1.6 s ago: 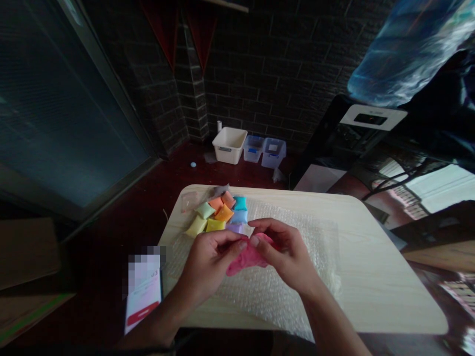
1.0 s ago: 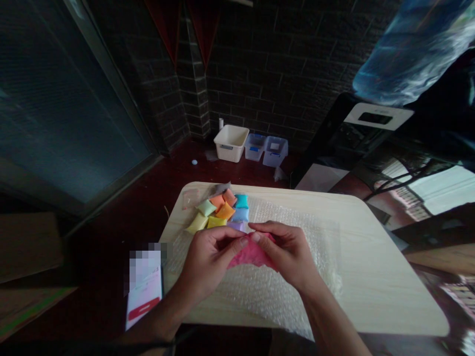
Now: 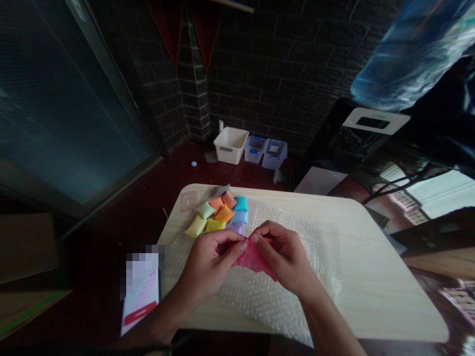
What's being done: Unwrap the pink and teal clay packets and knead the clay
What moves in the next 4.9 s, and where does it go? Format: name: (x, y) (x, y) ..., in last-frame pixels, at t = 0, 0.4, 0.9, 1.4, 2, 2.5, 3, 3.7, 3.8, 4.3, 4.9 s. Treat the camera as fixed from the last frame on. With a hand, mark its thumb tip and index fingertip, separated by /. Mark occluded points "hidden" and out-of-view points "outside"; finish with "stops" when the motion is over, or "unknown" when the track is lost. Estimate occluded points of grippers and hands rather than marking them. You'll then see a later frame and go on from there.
pink clay: (252, 257) (255, 258) (255, 262) (255, 261) (254, 264) (255, 270) (250, 266) (255, 264) (255, 264) (253, 262) (242, 250)
left hand: (250, 242)/(250, 243) (247, 238)/(245, 227) (249, 242)/(250, 245) (248, 242)/(250, 245) (248, 241)/(250, 247) (250, 245)/(247, 257) (243, 236)/(243, 246) (245, 237)/(246, 228) (249, 241)/(251, 235) (253, 248)/(252, 243) (243, 235)/(243, 235)
right hand: (252, 236)/(252, 243) (252, 239)/(247, 239) (250, 241)/(248, 244) (252, 242)/(248, 245) (248, 246)/(243, 245) (248, 244)/(242, 243) (247, 245)/(243, 241) (252, 242)/(249, 246) (253, 242)/(248, 235) (253, 238)/(246, 243) (251, 236)/(244, 229)

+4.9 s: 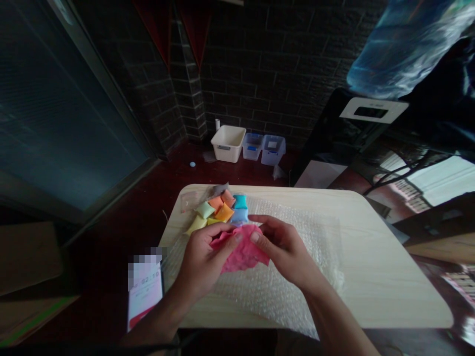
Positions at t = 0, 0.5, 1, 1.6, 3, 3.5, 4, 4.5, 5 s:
left hand: (242, 233)/(243, 233) (240, 230)/(241, 227) (239, 230)/(241, 229) (246, 240)/(242, 250) (243, 233)/(243, 241) (236, 228)/(236, 237) (243, 229)/(248, 228) (240, 231)/(241, 236) (244, 234)/(245, 237)
right hand: (250, 234)/(243, 228) (248, 236)/(242, 233) (245, 235)/(242, 236) (247, 237)/(245, 245) (250, 228)/(246, 232) (249, 228)/(243, 228) (254, 226)/(249, 231) (256, 224)/(249, 232) (254, 226)/(246, 227)

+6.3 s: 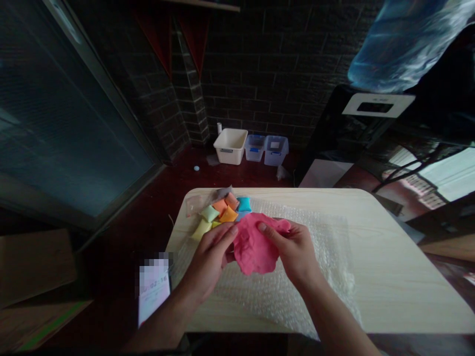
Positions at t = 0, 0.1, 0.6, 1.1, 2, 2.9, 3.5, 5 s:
pink clay: (258, 243) (259, 242) (255, 241) (249, 247) (246, 252) (243, 247) (244, 246) (256, 243)
left hand: (238, 227)/(246, 225) (240, 228)/(248, 225) (239, 227)/(244, 230) (248, 235)/(251, 233) (244, 235)/(245, 245) (242, 234)/(244, 231) (239, 230)/(241, 232) (237, 226)/(244, 224)
right hand: (261, 226)/(260, 232) (262, 224)/(261, 230) (260, 225)/(260, 235) (254, 230)/(257, 244) (253, 235)/(254, 246) (254, 233)/(252, 242) (263, 224)/(254, 221) (258, 231)/(257, 237)

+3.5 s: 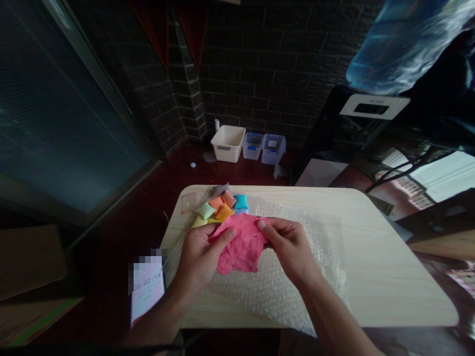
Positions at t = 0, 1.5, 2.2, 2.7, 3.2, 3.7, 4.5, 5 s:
pink clay: (240, 243) (252, 241) (253, 232) (253, 234) (250, 234) (244, 237) (240, 240) (236, 238)
right hand: (259, 222)/(250, 219) (254, 229)/(253, 235) (243, 236)/(244, 229) (246, 234)/(248, 227) (248, 231)/(251, 231) (248, 233)/(251, 240) (248, 234)/(247, 232) (252, 229)/(248, 232)

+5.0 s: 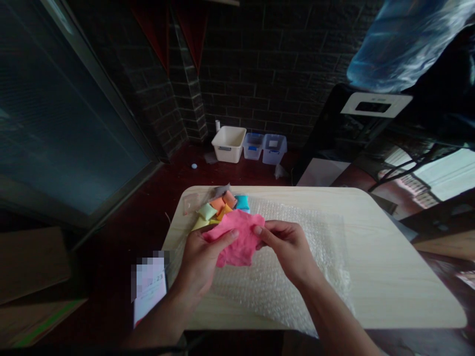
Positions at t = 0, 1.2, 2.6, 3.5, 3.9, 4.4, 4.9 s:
pink clay: (237, 238) (250, 231) (254, 226) (248, 233) (253, 237) (241, 233) (239, 229)
left hand: (240, 231)/(237, 225) (242, 230)/(240, 220) (243, 231)/(245, 233) (247, 234)/(248, 224) (251, 236)/(249, 229) (240, 227)/(240, 223) (241, 228)/(239, 223)
right hand: (253, 229)/(250, 232) (249, 231)/(250, 243) (251, 228)/(251, 226) (248, 234)/(254, 245) (246, 234)/(256, 244) (245, 236)/(246, 241) (248, 233)/(249, 243)

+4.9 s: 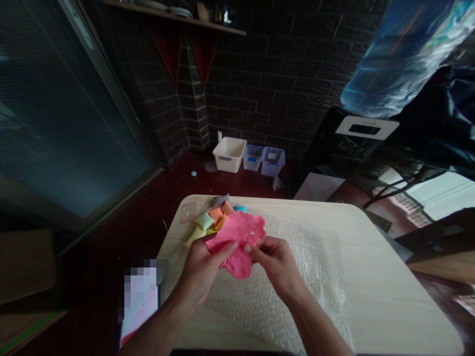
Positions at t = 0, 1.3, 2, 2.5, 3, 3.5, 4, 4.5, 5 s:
pink clay: (237, 241) (253, 232) (253, 232) (251, 236) (242, 238) (239, 244) (238, 246) (238, 243) (240, 248)
left hand: (239, 240)/(237, 234) (245, 243)/(248, 242) (241, 242)/(246, 242) (239, 240)/(244, 240) (244, 246)/(245, 244) (247, 248)/(248, 234) (247, 248)/(249, 239) (243, 243)/(245, 239) (249, 250)/(248, 243)
right hand: (246, 246)/(247, 256) (252, 240)/(250, 242) (253, 239)/(251, 240) (252, 240)/(250, 242) (244, 248)/(241, 248) (250, 245)/(245, 247) (246, 251)/(243, 251) (243, 248)/(240, 249) (245, 249)/(240, 248)

